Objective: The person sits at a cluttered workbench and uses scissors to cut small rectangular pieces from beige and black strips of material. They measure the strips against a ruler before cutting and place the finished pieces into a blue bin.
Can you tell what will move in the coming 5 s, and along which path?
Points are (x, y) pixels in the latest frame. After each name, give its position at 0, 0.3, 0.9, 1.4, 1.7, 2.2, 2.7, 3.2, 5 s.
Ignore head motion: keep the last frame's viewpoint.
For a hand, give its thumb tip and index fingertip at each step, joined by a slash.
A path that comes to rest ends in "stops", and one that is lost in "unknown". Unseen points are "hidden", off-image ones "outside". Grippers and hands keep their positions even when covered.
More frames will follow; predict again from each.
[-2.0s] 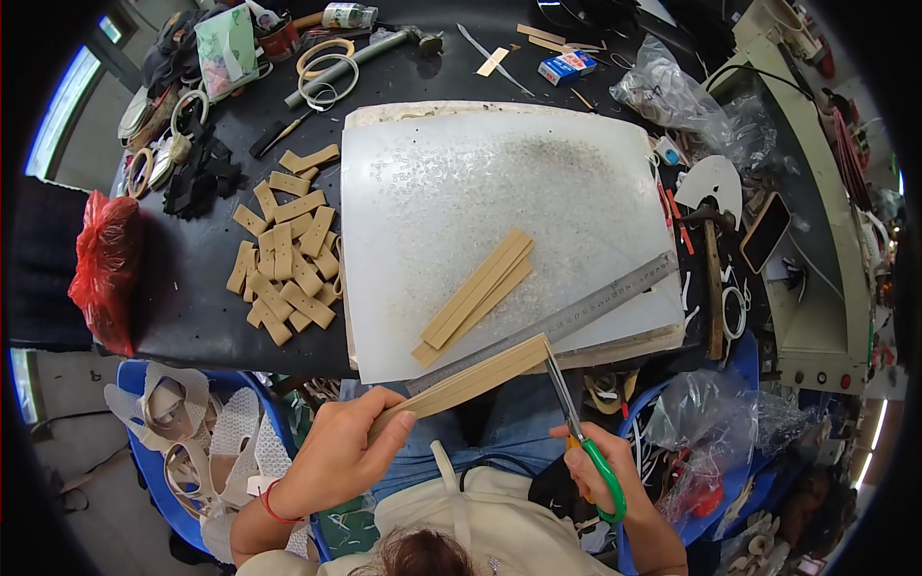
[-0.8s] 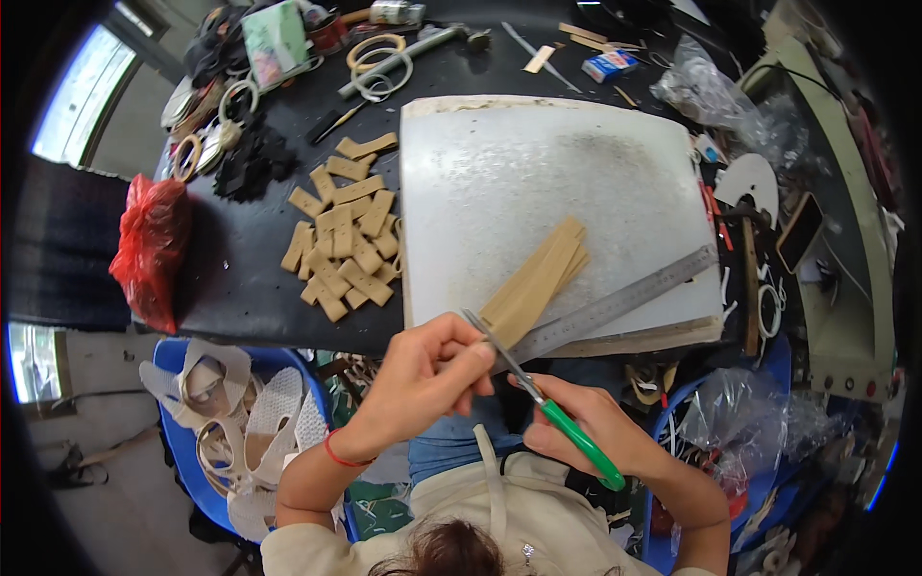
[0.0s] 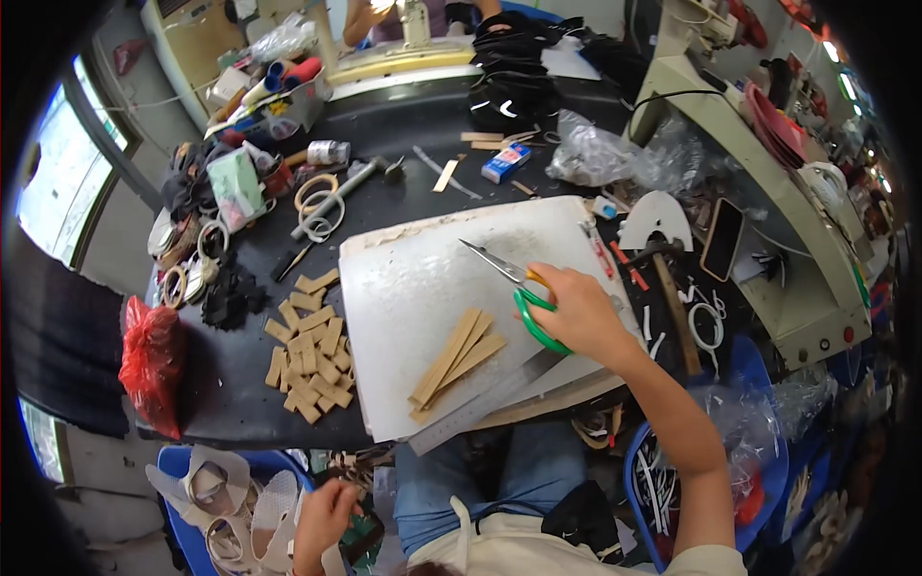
scissors with green and orange handles: (521, 285) (496, 241) stops
clear plastic bag: (732, 425) (732, 425) (722, 420) (767, 437) (757, 498) (742, 487) stops
tied bundle of black strips: hidden hidden hidden hidden hidden (724, 418) (477, 210) (422, 251) (422, 251)
long black strap: hidden hidden (676, 491) (676, 491) (676, 491) (681, 488) (685, 484) (690, 480) (581, 494)
left hand: (349, 493)/(354, 494) (325, 441)/(319, 428) (432, 355)/(429, 342) (442, 353)/(431, 324) (445, 350)/(432, 323) (423, 377)/(439, 347) (471, 215)/(477, 171) (452, 256)/(456, 222) (178, 456)/(217, 469)
right hand: (513, 305)/(523, 276) (524, 293)/(532, 265) (725, 449)/(748, 442) (763, 460)/(771, 441) (725, 482)/(728, 482) (722, 435)/(725, 430) (688, 449)/(688, 445) (680, 500)/(692, 494) (685, 429)/(686, 435)

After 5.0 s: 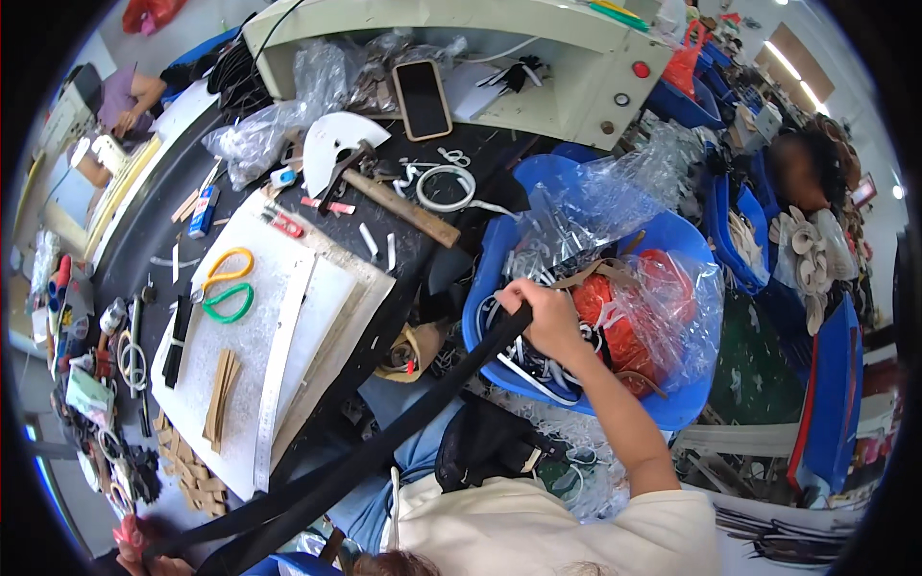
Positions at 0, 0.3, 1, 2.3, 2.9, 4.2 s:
long black strap: (367, 458) (341, 521) outside (213, 565) (335, 529) (245, 510)
right hand: (502, 301)/(514, 303) (461, 401)/(429, 374) (289, 488)/(257, 492) outside/(258, 563) (493, 260)/(452, 236) (228, 506)/(209, 492)

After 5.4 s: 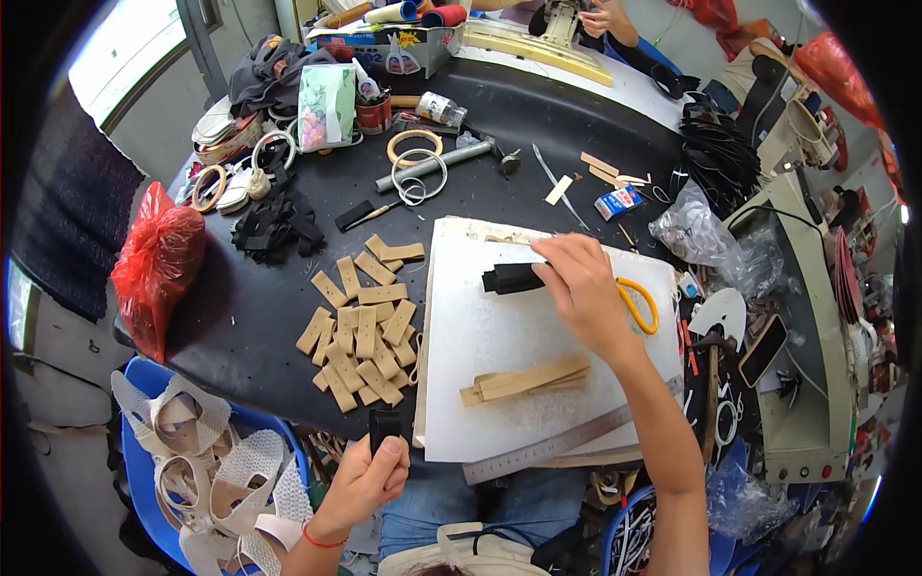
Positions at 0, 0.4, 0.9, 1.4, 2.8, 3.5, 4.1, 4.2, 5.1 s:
tied bundle of black strips: (536, 276) (538, 278) (482, 349) (497, 379) (474, 391) (477, 387) (481, 388) (481, 387) (515, 288)
long black strap: (385, 429) (374, 397) (394, 360) (402, 380) (415, 403) (415, 399) (419, 402) (420, 401) (360, 426)
left hand: (392, 438)/(400, 464) (389, 407)/(399, 428) (439, 367)/(450, 353) (450, 390)/(457, 373) (467, 424)/(460, 387) (464, 418)/(461, 382) (467, 415)/(461, 378) (467, 413)/(462, 378) (371, 433)/(391, 424)
right hand: (539, 278)/(538, 262) (533, 302)/(532, 282) (488, 377)/(487, 365) (499, 380)/(487, 353) (496, 399)/(488, 375) (489, 394)/(484, 370) (490, 389)/(486, 366) (491, 388)/(487, 366) (538, 299)/(515, 282)

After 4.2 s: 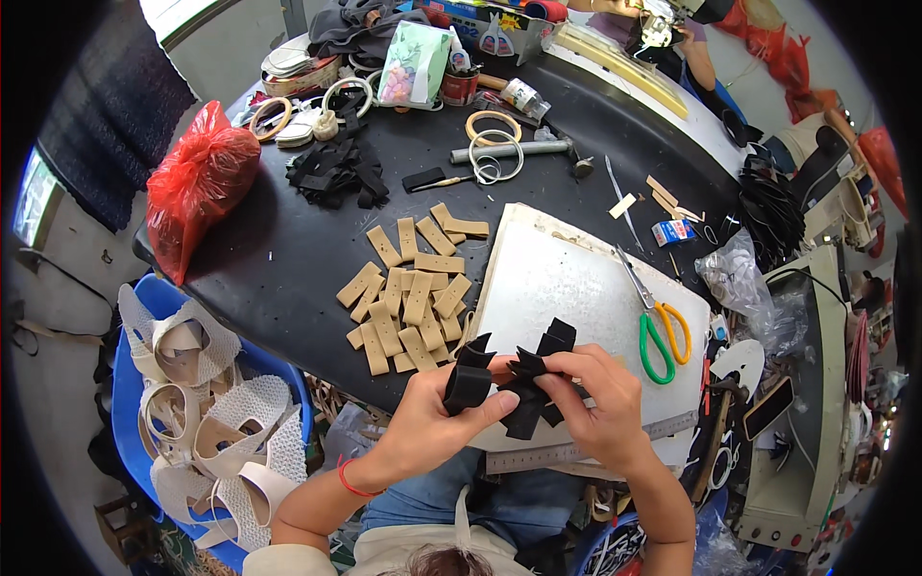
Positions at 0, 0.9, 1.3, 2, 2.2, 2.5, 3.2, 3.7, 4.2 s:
scissors with green and orange handles: (651, 311) (651, 311) (656, 311) (529, 457) (533, 461) (552, 539) (532, 547) (536, 542) (595, 514)
tied bundle of black strips: (536, 379) (578, 289) (595, 297) stops
long black strap: (468, 380) (398, 393) (450, 434) (464, 492) (463, 485) (485, 480) (511, 505) (520, 506) (517, 510)
left hand: (516, 402)/(514, 366) (411, 403)/(429, 398) (455, 452)/(465, 457) (461, 504)/(469, 502) (461, 500)/(456, 501) (479, 490)/(473, 504) (519, 513)/(496, 522) stops
right hand: (541, 382)/(546, 359) (597, 306)/(580, 283) (664, 345)/(671, 332) (481, 487)/(508, 423) (480, 481)/(508, 425) (511, 570)/(549, 514) (504, 568)/(523, 530) (512, 569)/(524, 531) (537, 529)/(562, 500)

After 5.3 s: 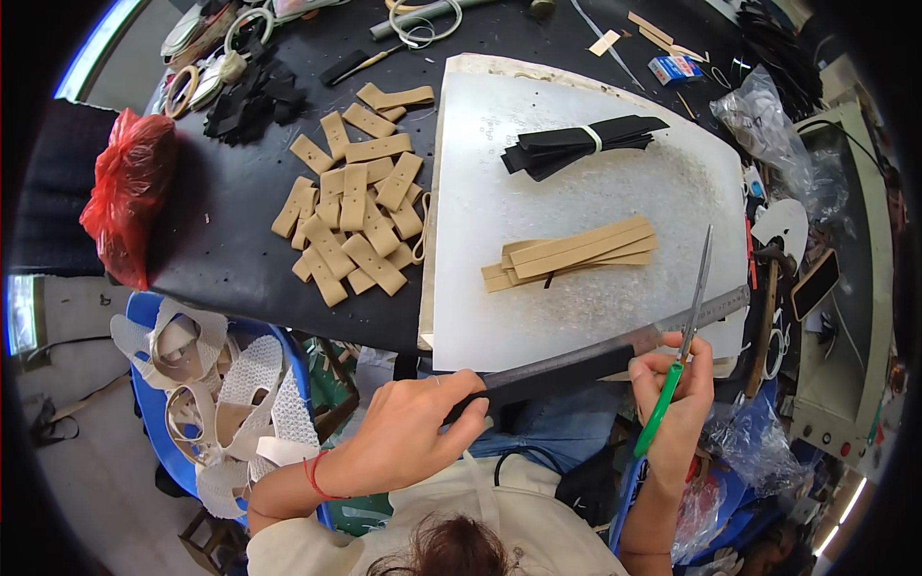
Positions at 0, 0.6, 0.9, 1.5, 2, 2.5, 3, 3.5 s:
scissors with green and orange handles: (680, 360) (530, 446) (526, 430) (656, 401) (680, 351) (551, 467) (528, 428) (612, 399)
long black strap: (540, 383) (487, 370) (455, 361) (532, 419) (550, 382) (483, 348) (445, 363) (506, 428)
left hand: (480, 408)/(470, 399) (479, 384)/(474, 394) (477, 362)/(472, 375) (486, 448)/(490, 419) (482, 409)/(476, 396) (465, 360)/(459, 368) (473, 358)/(468, 371) (522, 444)/(534, 376)
right hand: (636, 366)/(666, 336) (495, 488)/(513, 421) (491, 457)/(509, 427) (595, 413)/(624, 367) (640, 365)/(664, 332) (527, 510)/(543, 436) (495, 460)/(510, 426) (539, 430)/(565, 375)

